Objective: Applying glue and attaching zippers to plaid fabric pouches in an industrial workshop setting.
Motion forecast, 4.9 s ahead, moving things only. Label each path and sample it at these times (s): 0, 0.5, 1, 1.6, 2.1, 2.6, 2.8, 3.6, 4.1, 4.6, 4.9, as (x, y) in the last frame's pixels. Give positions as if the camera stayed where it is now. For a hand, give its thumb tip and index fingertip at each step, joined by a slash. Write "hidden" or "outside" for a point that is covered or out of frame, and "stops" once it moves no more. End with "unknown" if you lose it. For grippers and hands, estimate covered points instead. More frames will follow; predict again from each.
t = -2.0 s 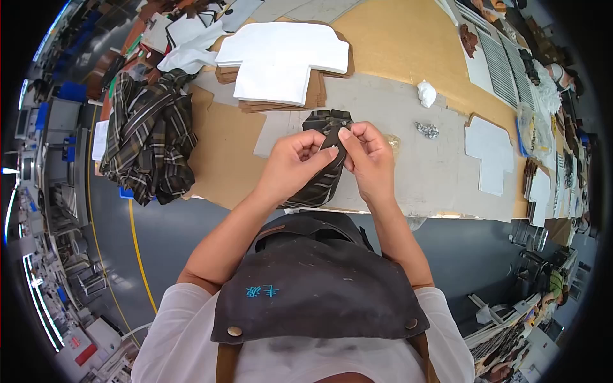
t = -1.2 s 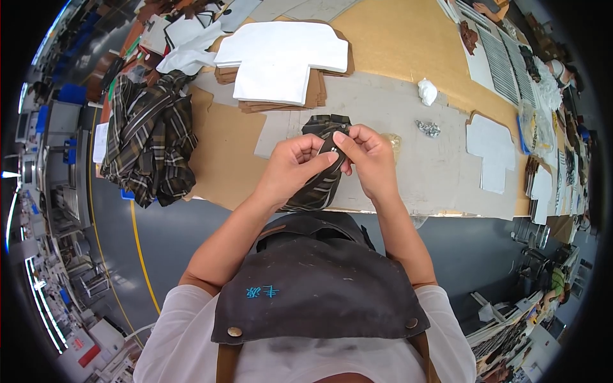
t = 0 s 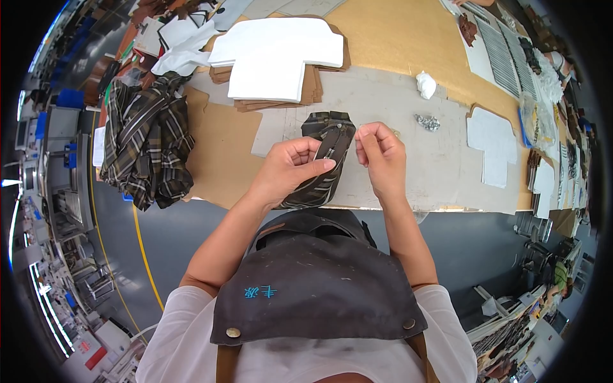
plaid zippered fabric pouch: (323, 161) (325, 160) (328, 157) (330, 160) (336, 155) (341, 161) (342, 160) (328, 158) (334, 162) (345, 152) (344, 143)
right hand: (362, 127)/(354, 137) (347, 140)/(346, 137) (346, 136)/(347, 142) (342, 136)/(345, 146) (380, 124)/(374, 144) (357, 125)/(356, 136) (360, 120)/(358, 130) (366, 95)/(365, 110) (378, 98)/(374, 106) (373, 147)/(376, 144) (335, 169)/(330, 153)

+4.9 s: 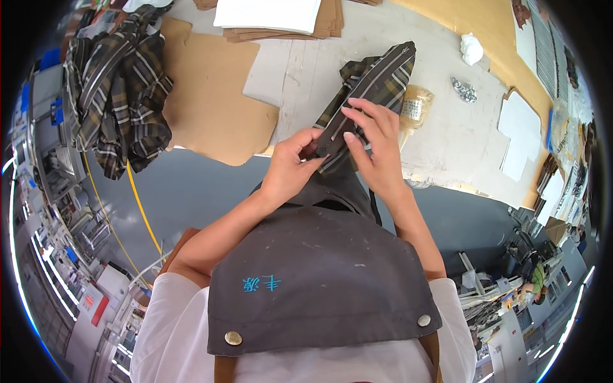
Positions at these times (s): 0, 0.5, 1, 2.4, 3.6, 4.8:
plaid zippered fabric pouch: (369, 101) (253, 132) (373, 62) (390, 79) (266, 43) (273, 104)
left hand: (325, 156)/(328, 139) (245, 46)/(233, 19) (333, 87)/(333, 81) (363, 99)/(362, 96) (125, 24)/(145, 8) (138, 92)/(148, 86)
right hand: (353, 133)/(349, 113) (319, 97)/(321, 85) (363, 90)/(365, 84) (380, 96)/(381, 106) (374, 114)/(347, 107) (383, 124)/(375, 117)

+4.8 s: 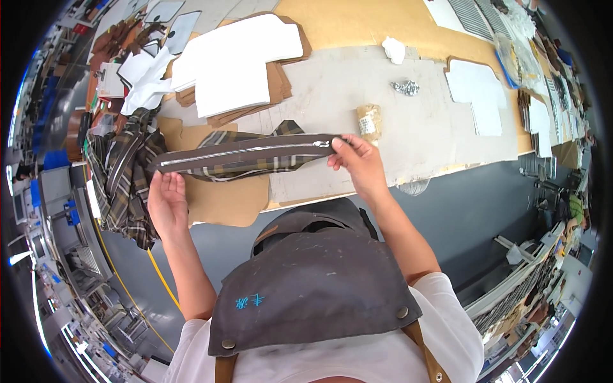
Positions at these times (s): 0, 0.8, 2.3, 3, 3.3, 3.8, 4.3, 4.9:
plaid zippered fabric pouch: (249, 156) (327, 70) stops
plaid zippered fabric pouch: hidden hidden (98, 166) (96, 171) (62, 187) (67, 207) (317, 151) (336, 160)
glue squeeze bottle with nozzle: (369, 124) (369, 124) (377, 121) (399, 120) stops
left hand: (155, 174)/(161, 169) (314, 125)/(316, 128) (193, 150)/(189, 149) (100, 152)/(90, 159) (41, 191)/(40, 193) (50, 252)/(46, 230) (235, 177)/(226, 151) (267, 192)/(269, 176)
right hand: (335, 143)/(330, 142) (338, 16)/(338, 18) (375, 128)/(382, 98) (329, 122)/(329, 95) (231, 154)/(214, 130) (209, 107)/(214, 95) (389, 120)/(384, 120) (392, 122)/(394, 107)

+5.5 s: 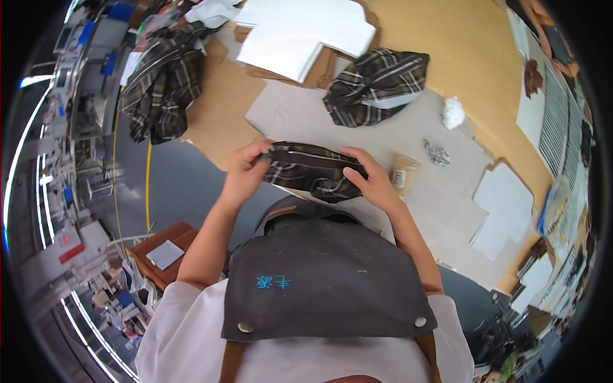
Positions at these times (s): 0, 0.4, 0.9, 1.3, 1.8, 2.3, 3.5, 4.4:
plaid zippered fabric pouch: (314, 170) (302, 171) (307, 170) (299, 161) (289, 147) (326, 168) (365, 154) (366, 156)
glue squeeze bottle with nozzle: (403, 176) (403, 176) (403, 176) (403, 176) (403, 176) (403, 176) (491, 192) (505, 205)
left hand: (267, 161)/(275, 156) (276, 160)/(288, 151) (294, 158)/(273, 126) (310, 148)/(295, 118) (296, 152)/(293, 132) (326, 141)/(331, 136) (391, 157)/(395, 155) (397, 161)/(400, 159)
right hand: (345, 171)/(344, 151) (316, 162)/(316, 150) (317, 160)/(322, 155) (321, 142)/(320, 141) (320, 142)/(314, 142) (387, 154)/(386, 146) (497, 208)/(503, 179) (507, 224)/(526, 193)

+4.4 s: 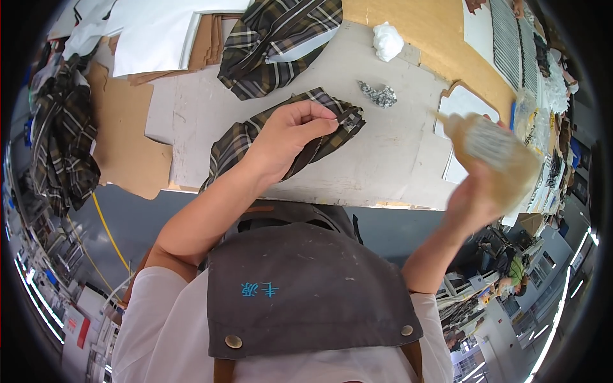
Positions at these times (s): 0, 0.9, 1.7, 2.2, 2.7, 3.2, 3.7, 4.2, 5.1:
glue squeeze bottle with nozzle: (491, 156) (458, 159) (447, 146) (457, 150) (454, 150) (447, 156) (442, 160) (448, 160) (443, 175)
left hand: (331, 125)/(335, 120) (333, 123)/(336, 121) (336, 129)/(337, 127) (336, 129)/(337, 129) (337, 135)/(337, 138) (336, 140)/(336, 142) (337, 140)/(334, 144) (333, 141)/(332, 144) (331, 142)/(330, 144)
right hand: (504, 190)/(516, 137) (443, 187)/(498, 133) (442, 172)/(481, 106) (460, 176)/(492, 103) (442, 173)/(491, 100) (432, 177)/(479, 100) (425, 181)/(487, 101) (432, 180)/(493, 106) (421, 198)/(494, 126)

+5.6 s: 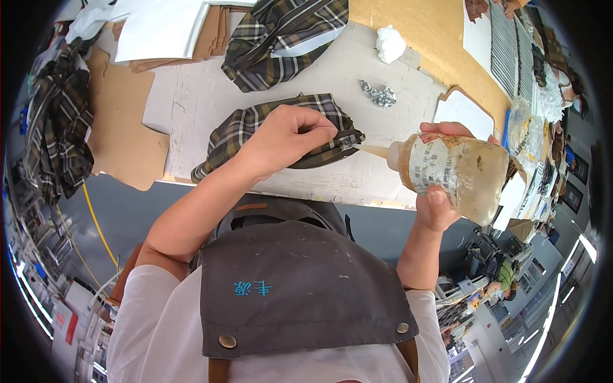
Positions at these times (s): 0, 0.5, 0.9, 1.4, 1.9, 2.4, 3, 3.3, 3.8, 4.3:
plaid zippered fabric pouch: (279, 135) (279, 135) (278, 134) (279, 134) (279, 134) (273, 130) (272, 127) (271, 126) (264, 120) (266, 115)
glue squeeze bottle with nozzle: (448, 170) (445, 168) (445, 168) (451, 171) (457, 169) (396, 133) (387, 134) stops
left hand: (330, 134)/(330, 139) (332, 136)/(331, 139) (332, 139)/(331, 139) (333, 140)/(332, 140) (332, 139)/(330, 140) (315, 121)/(320, 115) (295, 114)/(298, 99) (300, 113)/(300, 98) (303, 114)/(301, 94) (295, 95)/(299, 85)
right hand: (433, 191)/(499, 131) (426, 187)/(492, 126) (420, 184)/(492, 132) (434, 188)/(495, 133) (470, 192)/(489, 125) (386, 127)/(417, 122) (378, 131)/(399, 117) (332, 122)/(338, 106) (321, 110)/(329, 87) (320, 104)/(326, 83)

